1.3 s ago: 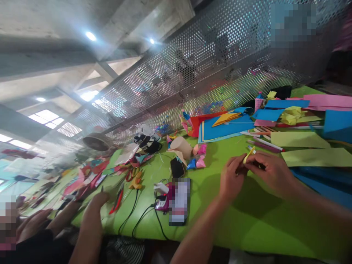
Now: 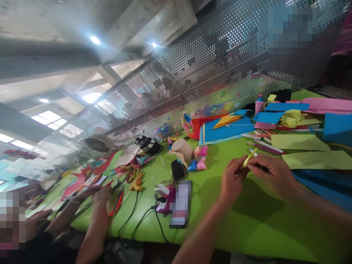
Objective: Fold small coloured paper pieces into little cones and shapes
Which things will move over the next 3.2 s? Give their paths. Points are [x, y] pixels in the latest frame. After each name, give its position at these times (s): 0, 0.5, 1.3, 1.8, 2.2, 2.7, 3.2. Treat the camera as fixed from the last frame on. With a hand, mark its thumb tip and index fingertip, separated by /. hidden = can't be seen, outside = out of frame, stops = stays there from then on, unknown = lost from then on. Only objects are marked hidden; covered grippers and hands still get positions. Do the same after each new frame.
yellow and pink paper cone: [248, 159] [248, 158] [247, 158] [246, 159] [245, 158] [241, 157] [238, 157]
left hand: [247, 170]/[249, 157] [250, 168]/[249, 157] [248, 165]/[248, 156] [245, 165]/[248, 159] [244, 165]/[247, 160] [241, 162]/[242, 159] [239, 162]/[239, 157]

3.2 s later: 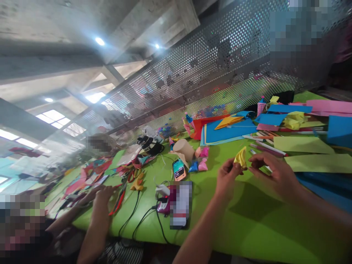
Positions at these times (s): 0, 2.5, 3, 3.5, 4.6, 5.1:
yellow and pink paper cone: [240, 158] [220, 152] [220, 152] [226, 152] [239, 158] [239, 158]
left hand: [241, 163]/[241, 159] [230, 159]/[228, 152] [230, 159]/[228, 152] [233, 162]/[235, 153] [245, 170]/[246, 159] [245, 169]/[247, 160]

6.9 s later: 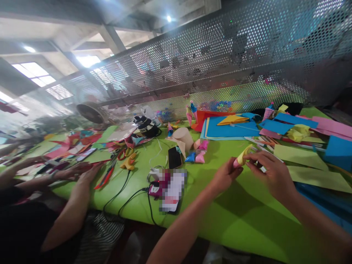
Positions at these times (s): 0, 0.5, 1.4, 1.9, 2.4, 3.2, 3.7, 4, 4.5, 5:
right hand: [249, 162]/[244, 159] [248, 162]/[246, 163] [247, 163]/[245, 164] [246, 164]/[244, 166] [247, 164]/[242, 165] [249, 164]/[245, 166] stops

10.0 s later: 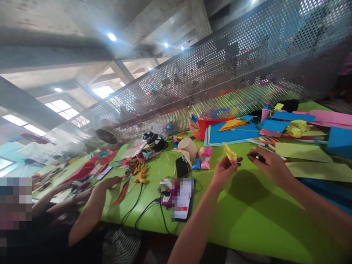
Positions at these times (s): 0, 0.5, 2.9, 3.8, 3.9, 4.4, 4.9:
yellow and pink paper cone: [231, 156] [228, 154] [236, 175] stops
small clear bag of light pink beads: [206, 164] [206, 164] hidden [230, 158] [235, 161] [235, 160] [218, 162]
left hand: [240, 165]/[237, 158] [236, 163]/[235, 156] [208, 162]/[203, 158] [230, 158]/[227, 153] [237, 161]/[234, 156] [235, 162]/[234, 155] [223, 164]/[218, 158]
right hand: [249, 157]/[248, 158] [248, 158]/[247, 159] [257, 151]/[255, 144] [245, 164]/[244, 157] [242, 168]/[242, 161] [245, 165]/[244, 157] [248, 161]/[246, 159]

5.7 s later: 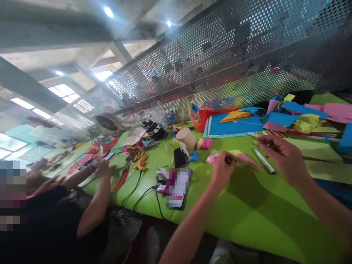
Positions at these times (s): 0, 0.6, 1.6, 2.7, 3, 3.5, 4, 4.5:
yellow and pink paper cone: [243, 158] [241, 156] [232, 149] [240, 172] stops
small clear bag of light pink beads: [212, 158] [212, 158] [212, 158] [225, 152] [233, 158] [225, 151] [217, 152] [213, 154]
left hand: [234, 161]/[233, 160] [242, 164]/[242, 167] [241, 161]/[240, 155] [226, 157]/[225, 153] [234, 164]/[231, 160] [226, 154]/[227, 152] [214, 152]/[211, 150] [197, 156]/[195, 152]
right hand: [259, 145]/[257, 140] [252, 160]/[254, 162] [246, 157]/[246, 154] [249, 155]/[248, 153] [243, 161]/[240, 156] [251, 152]/[249, 149] [254, 150]/[253, 147] [253, 151]/[252, 147]

